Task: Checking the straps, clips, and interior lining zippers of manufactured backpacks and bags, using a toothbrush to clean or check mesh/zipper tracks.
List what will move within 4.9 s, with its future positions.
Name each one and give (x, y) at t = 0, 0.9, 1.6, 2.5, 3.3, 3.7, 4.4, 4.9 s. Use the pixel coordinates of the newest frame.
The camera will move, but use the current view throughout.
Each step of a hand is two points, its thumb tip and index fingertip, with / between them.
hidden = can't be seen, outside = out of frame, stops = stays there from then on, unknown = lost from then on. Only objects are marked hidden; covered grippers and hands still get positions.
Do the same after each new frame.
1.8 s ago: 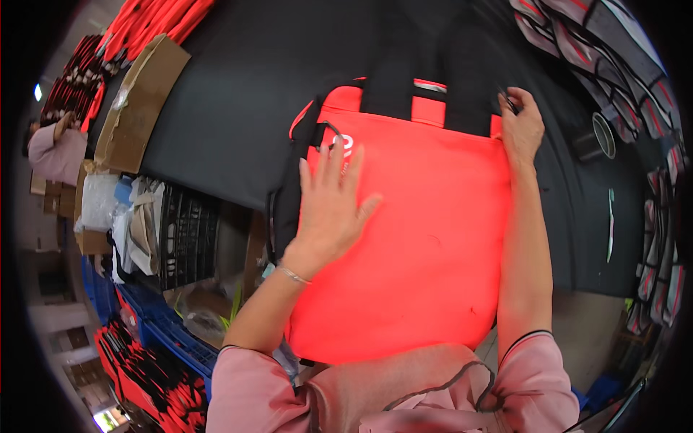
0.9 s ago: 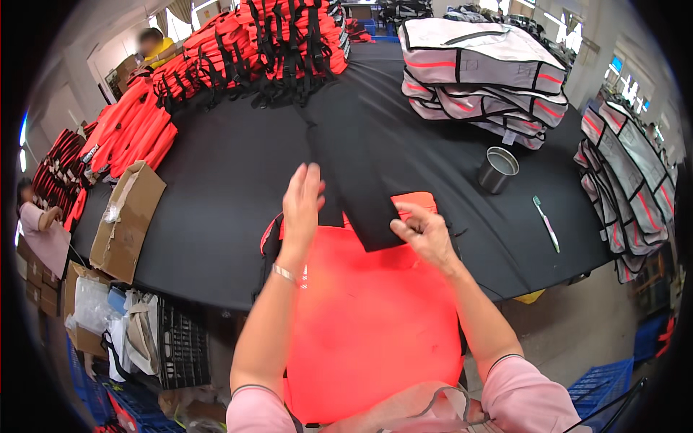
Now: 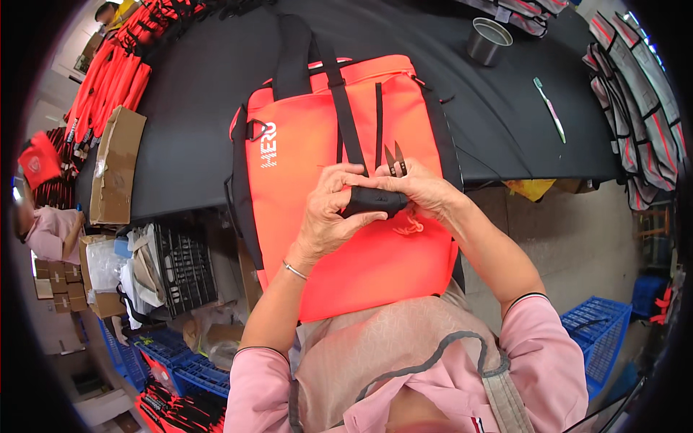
neon orange backpack with black straps: (349, 179) (331, 187) (344, 181) (347, 185) (350, 191) stops
metal thread snips: (396, 165) (418, 210) (413, 209) (419, 239) (409, 221) (400, 208) (415, 207) (388, 218)
left hand: (381, 216)/(379, 197) (387, 223)/(386, 205) (376, 223)/(377, 208) (358, 285)/(371, 269) (381, 277)/(380, 257) (364, 266)/(373, 261) (354, 242)/(359, 256) (364, 240)/(377, 248)
right hand: (371, 181)/(374, 188) (410, 214)/(416, 206) (404, 214)/(411, 208) (402, 248)/(405, 244) (387, 232)/(392, 243) (378, 220)/(382, 228) (394, 218)/(401, 225) (383, 237)/(377, 231)

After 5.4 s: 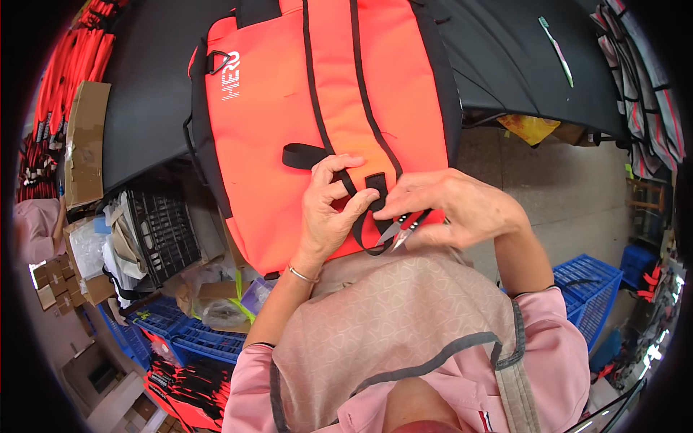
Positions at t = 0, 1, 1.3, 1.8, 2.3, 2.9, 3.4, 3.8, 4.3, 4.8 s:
metal thread snips: (403, 227) (408, 173) (402, 161) (405, 176) (399, 178) (399, 176) (398, 185) (393, 151) (385, 219) (425, 189)
left hand: (374, 198)/(372, 185) (377, 181)/(362, 203) (376, 181)/(370, 200) (375, 183)/(361, 203) (374, 188)/(358, 206) (369, 188)/(356, 205) (366, 182)/(363, 198) (371, 184)/(372, 188) (359, 169)/(356, 197) (360, 169)/(357, 193)
right hand: (411, 234)/(387, 216) (412, 182)/(424, 163) (406, 168)/(406, 166) (415, 188)/(423, 165) (413, 190)/(417, 169) (412, 183)/(420, 162) (401, 181)/(381, 172) (378, 170)/(376, 166) (397, 204)/(385, 198) (409, 197)/(405, 189)

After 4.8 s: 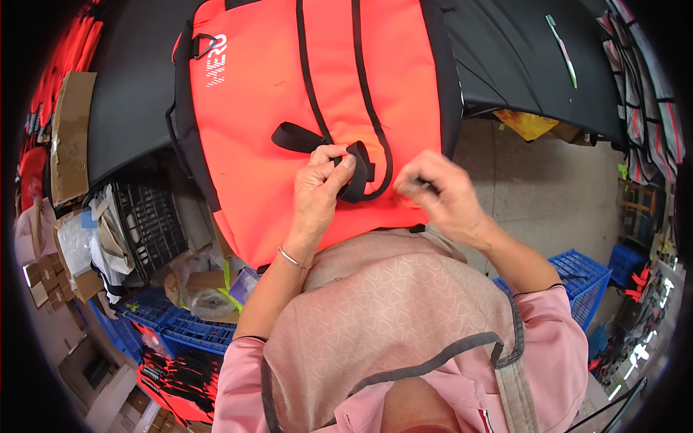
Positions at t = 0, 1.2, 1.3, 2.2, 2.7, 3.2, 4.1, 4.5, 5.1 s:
metal thread snips: (422, 185) (412, 175) (410, 176) hidden hidden (402, 148) (423, 143) (415, 182) (403, 179)
left hand: (354, 161)/(350, 187) (344, 149)/(349, 171) (343, 148)/(348, 170) (351, 148)/(355, 173) (355, 152)/(360, 174) (348, 150)/(354, 166) (364, 165)/(365, 177) (367, 160)/(364, 179) (366, 158)/(365, 176)
right hand: (405, 193)/(401, 185) (404, 205)/(405, 178) (408, 196)/(409, 168) (406, 180)/(408, 178) (396, 186)/(402, 181) (403, 169)/(396, 138) (396, 152)/(388, 136) (421, 194)/(432, 172) (413, 191)/(420, 172)

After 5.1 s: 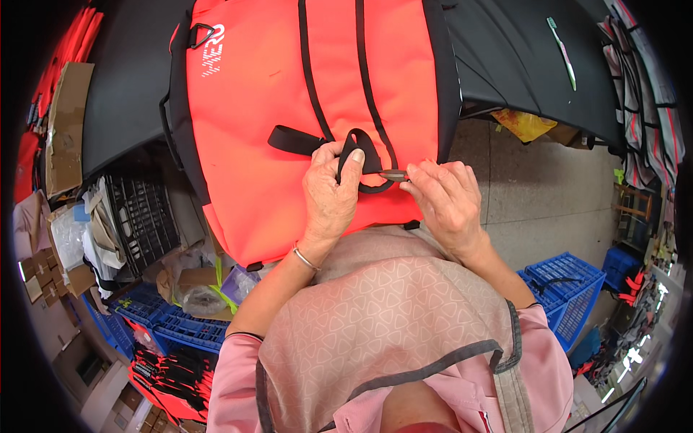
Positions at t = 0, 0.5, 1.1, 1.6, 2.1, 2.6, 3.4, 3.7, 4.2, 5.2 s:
neon orange backpack with black straps: (314, 95) (314, 96) (314, 97) (314, 97) (313, 96) (314, 98) (314, 98) (314, 99) (312, 100) (322, 107)
metal thread snips: (397, 175) (393, 172) (397, 170) (391, 195) (419, 204) (396, 211) (434, 197) (393, 207) (425, 215) (434, 174)
left hand: (360, 154)/(359, 172) (358, 152)/(361, 173) (360, 154)/(360, 169) (359, 155)/(361, 170) (357, 153)/(356, 169) (361, 156)/(363, 165) (360, 156)/(362, 163) (361, 159)/(363, 164) (361, 158)/(358, 164) (387, 200)/(384, 180)
right hand: (407, 187)/(415, 169) (414, 180)/(412, 169) (408, 174)/(413, 164) (400, 183)/(381, 163) (416, 210)/(407, 205) (399, 192)/(379, 181) (428, 186)/(427, 182) (401, 185)/(378, 174) (411, 225)/(408, 216) (415, 180)/(423, 165)

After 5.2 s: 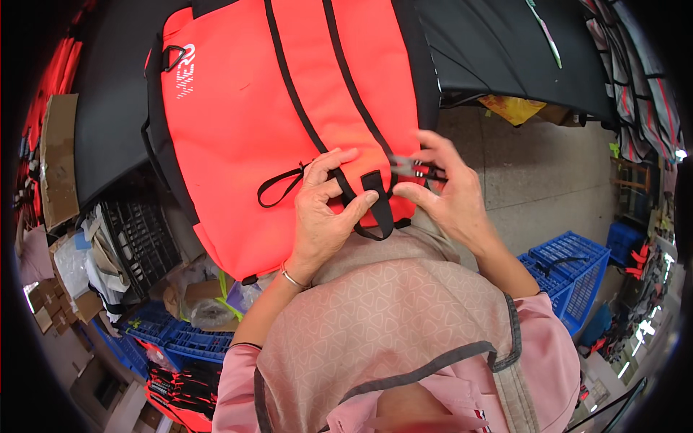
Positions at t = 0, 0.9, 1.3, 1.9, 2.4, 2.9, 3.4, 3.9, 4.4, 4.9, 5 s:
neon orange backpack with black straps: (298, 114) (286, 101) (287, 94) (287, 97) (284, 99) (269, 99) (250, 97) (291, 85) stops
metal thread snips: (418, 170) (426, 22) outside (315, 21) outside outside outside (355, 62) (390, 117) (372, 118) (368, 117)
left hand: (373, 200)/(368, 181) (270, 93)/(251, 55) (293, 95)/(267, 59) (220, 38)/(218, 14) (228, 61)/(228, 48) (193, 44)/(186, 25) outside (330, 127)/(325, 95) (334, 131)/(331, 111) stops
right hand: (399, 178)/(406, 161) (402, 18)/(410, 0) outside (307, 14)/outside outside outside outside (318, 78)/(332, 90) (380, 120)/(381, 111) (363, 122)/(367, 112) (361, 121)/(366, 111)

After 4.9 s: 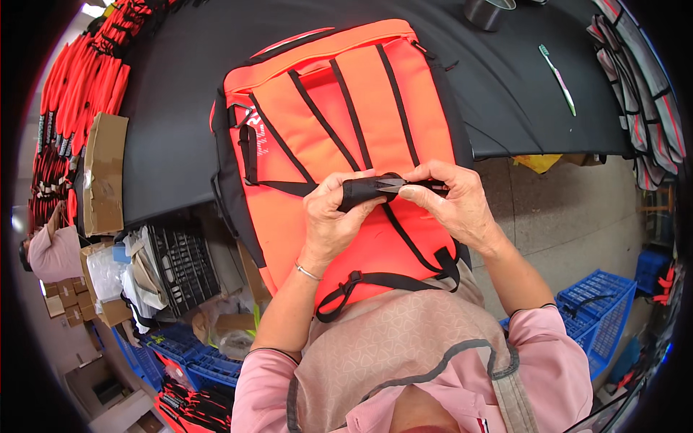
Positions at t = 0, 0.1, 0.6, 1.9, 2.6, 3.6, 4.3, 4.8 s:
neon orange backpack with black straps: (344, 154) (343, 153) (344, 152) (345, 176) (349, 167) (345, 164) stops
metal thread snips: (412, 187) (408, 186) (409, 188) (400, 211) (377, 172) (400, 213) (412, 214) (409, 218)
left hand: (379, 198)/(380, 182) (379, 197)/(379, 181) (379, 205)/(377, 188) (362, 264)/(358, 258) (381, 242)/(383, 230) (379, 235)/(378, 219) (380, 236)/(379, 225) (381, 238)/(382, 228)
right hand: (404, 191)/(407, 182) (402, 190)/(406, 181) (401, 194)/(406, 186) (385, 217)/(394, 198) (360, 189)/(374, 189) (409, 225)/(412, 202) (406, 222)/(409, 211) (406, 227)/(413, 209)

